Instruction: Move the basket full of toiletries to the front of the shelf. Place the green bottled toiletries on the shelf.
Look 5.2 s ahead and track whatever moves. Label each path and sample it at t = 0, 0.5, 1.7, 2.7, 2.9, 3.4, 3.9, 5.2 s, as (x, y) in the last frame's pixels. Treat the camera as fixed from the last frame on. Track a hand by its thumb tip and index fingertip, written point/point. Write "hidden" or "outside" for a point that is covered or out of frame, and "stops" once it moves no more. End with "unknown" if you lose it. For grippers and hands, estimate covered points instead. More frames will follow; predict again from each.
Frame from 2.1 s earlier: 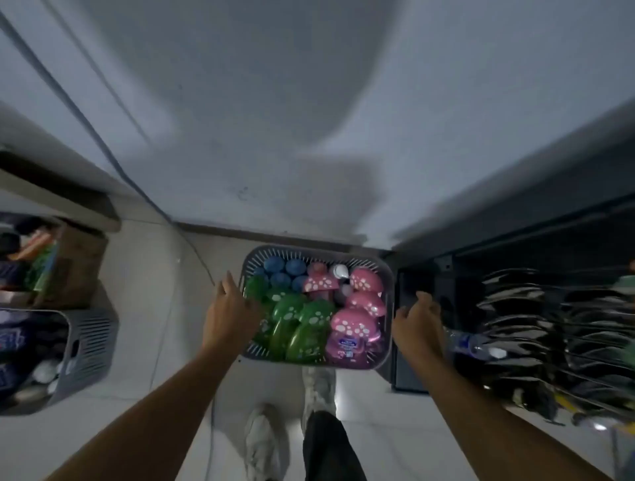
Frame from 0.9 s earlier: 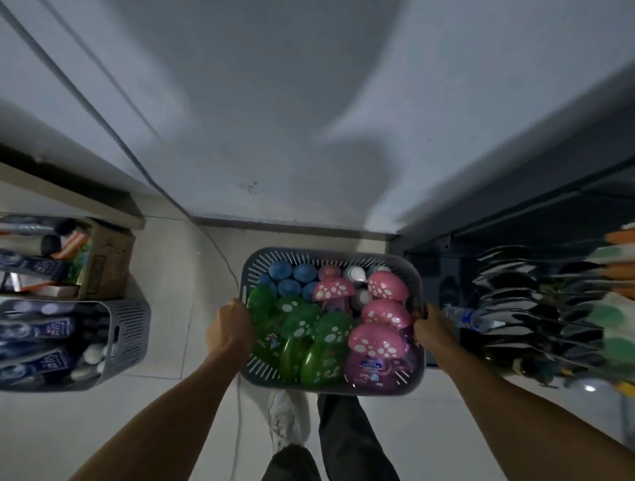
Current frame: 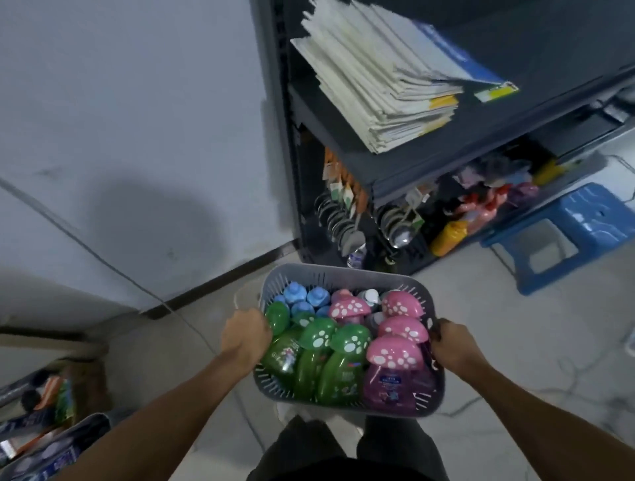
gray plastic basket: (348, 340) (514, 338) outside outside outside outside outside outside
green mushroom-shaped bottle: (343, 365) (343, 365) (343, 365) (343, 365) (343, 365) (343, 365) (343, 365) outside
green mushroom-shaped bottle: (313, 357) (313, 357) (313, 357) (313, 357) (313, 357) (313, 357) (313, 357) outside
left hand: (261, 323)/(257, 330) (421, 289)/(415, 298) outside/(632, 176) outside outside (634, 202)/outside (629, 200)/outside outside
right hand: (434, 335)/(435, 339) (611, 365)/(610, 370) outside outside outside outside outside outside

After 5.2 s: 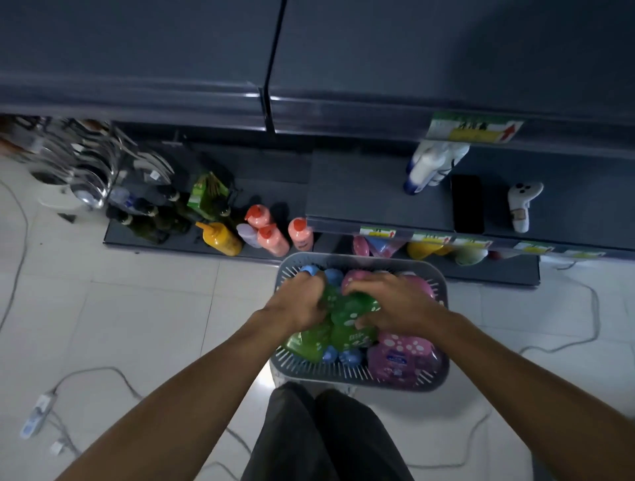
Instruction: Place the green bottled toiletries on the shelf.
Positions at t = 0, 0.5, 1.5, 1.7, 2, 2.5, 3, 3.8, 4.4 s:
green mushroom-shaped bottle: (353, 321) (391, 261) outside outside outside outside outside outside outside
green mushroom-shaped bottle: (327, 300) (331, 227) outside outside outside outside outside outside outside
left hand: (321, 305)/(319, 284) (347, 207)/(364, 153) outside outside outside outside outside (279, 228)/(286, 215) (300, 297)/(300, 287)
right hand: (355, 325)/(345, 292) (381, 258)/(371, 192) outside outside outside outside outside (344, 232)/(348, 199) (322, 307)/(322, 286)

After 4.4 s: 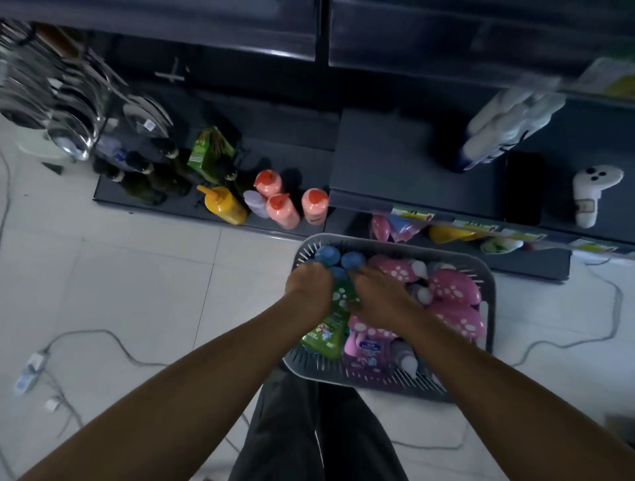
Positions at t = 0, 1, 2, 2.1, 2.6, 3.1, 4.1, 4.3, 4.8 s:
green mushroom-shaped bottle: (329, 325) (331, 323) (473, 241) (495, 226) outside outside outside outside outside
green mushroom-shaped bottle: hidden (317, 299) (391, 199) (431, 151) hidden hidden outside hidden hidden
left hand: (320, 288)/(320, 275) (309, 292)/(329, 283) (440, 165)/(449, 85) (506, 95)/outside unknown
right hand: (347, 301)/(347, 276) (346, 320)/(345, 290) (516, 264)/(517, 162) (570, 247)/(568, 114) unknown

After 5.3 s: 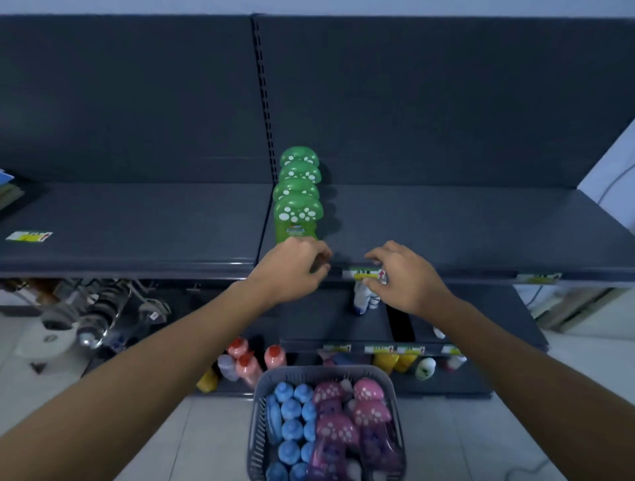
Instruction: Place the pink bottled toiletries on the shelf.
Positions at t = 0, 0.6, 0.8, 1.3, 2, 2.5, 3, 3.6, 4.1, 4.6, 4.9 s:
pink mushroom-shaped bottle: (332, 443) (332, 443) (332, 443) (325, 445) (308, 389) (304, 323) (350, 247) (357, 170) (352, 162) stops
pink mushroom-shaped bottle: (376, 432) (376, 432) (376, 432) (371, 433) (359, 398) (369, 333) (404, 257) (372, 209) (351, 195) (343, 195) (343, 196)
left hand: (325, 264)/(327, 257) (322, 409)/(325, 397) (335, 435)/(339, 409) (316, 425)/(323, 420) (313, 371)/(317, 357) (315, 307)/(317, 288) (360, 235)/(359, 211) (362, 167)/(365, 151) (352, 162)/(359, 153) (352, 161)/(358, 150) (348, 159)/(357, 150)
right hand: (365, 276)/(366, 253) (362, 394)/(360, 388) (362, 419)/(365, 395) (365, 422)/(366, 399) (361, 381)/(356, 360) (374, 323)/(361, 297) (408, 248)/(394, 222) (374, 196)/(368, 177) (357, 184)/(350, 162) (357, 184)/(343, 154) (355, 182)/(341, 155)

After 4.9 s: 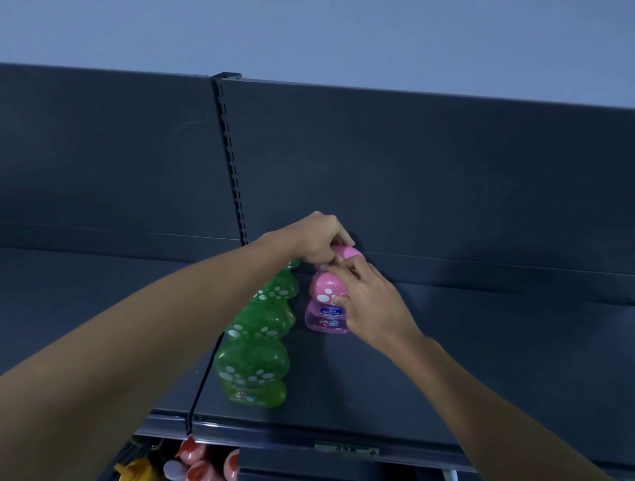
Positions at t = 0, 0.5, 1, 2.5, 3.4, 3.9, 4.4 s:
pink mushroom-shaped bottle: (328, 303) (333, 298) (347, 280) stops
left hand: (337, 261)/(351, 246) (321, 258)/(333, 234) (295, 404)/(292, 384) outside outside outside (338, 452)/(340, 394)
right hand: (343, 299)/(327, 260) (352, 298)/(351, 267) (354, 414)/(365, 370) outside outside outside outside

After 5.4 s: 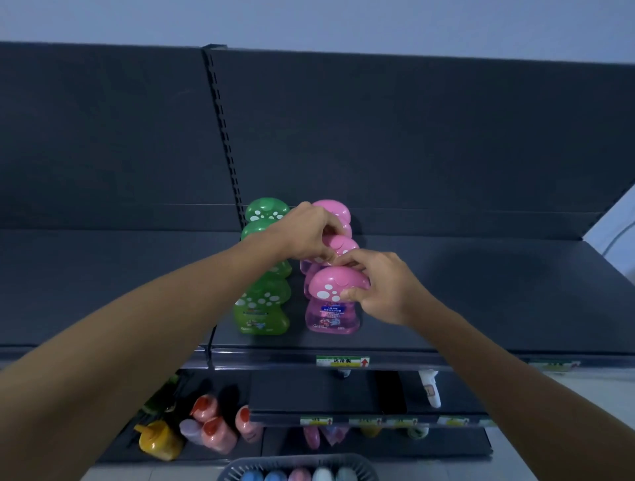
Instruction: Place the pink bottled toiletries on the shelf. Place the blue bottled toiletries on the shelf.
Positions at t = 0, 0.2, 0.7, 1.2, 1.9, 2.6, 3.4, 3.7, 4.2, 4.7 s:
pink mushroom-shaped bottle: (333, 253) (332, 251) (328, 253) (327, 252) (320, 262) stops
pink mushroom-shaped bottle: (334, 300) (331, 301) (328, 300) (326, 298) (336, 285) stops
small blue bottle: outside outside outside outside outside outside hidden hidden outside (269, 480)
left hand: (333, 259)/(345, 238) (334, 259)/(342, 240) (326, 260)/(337, 235) (318, 259)/(320, 237) (275, 298)/(282, 283) (250, 469)/(256, 444) outside outside outside (266, 463)/(264, 452)
right hand: (340, 296)/(334, 265) (336, 296)/(328, 264) (330, 297)/(324, 264) (327, 298)/(322, 262) (318, 335)/(325, 298) (298, 472)/(301, 437) outside outside outside (314, 468)/(321, 469)

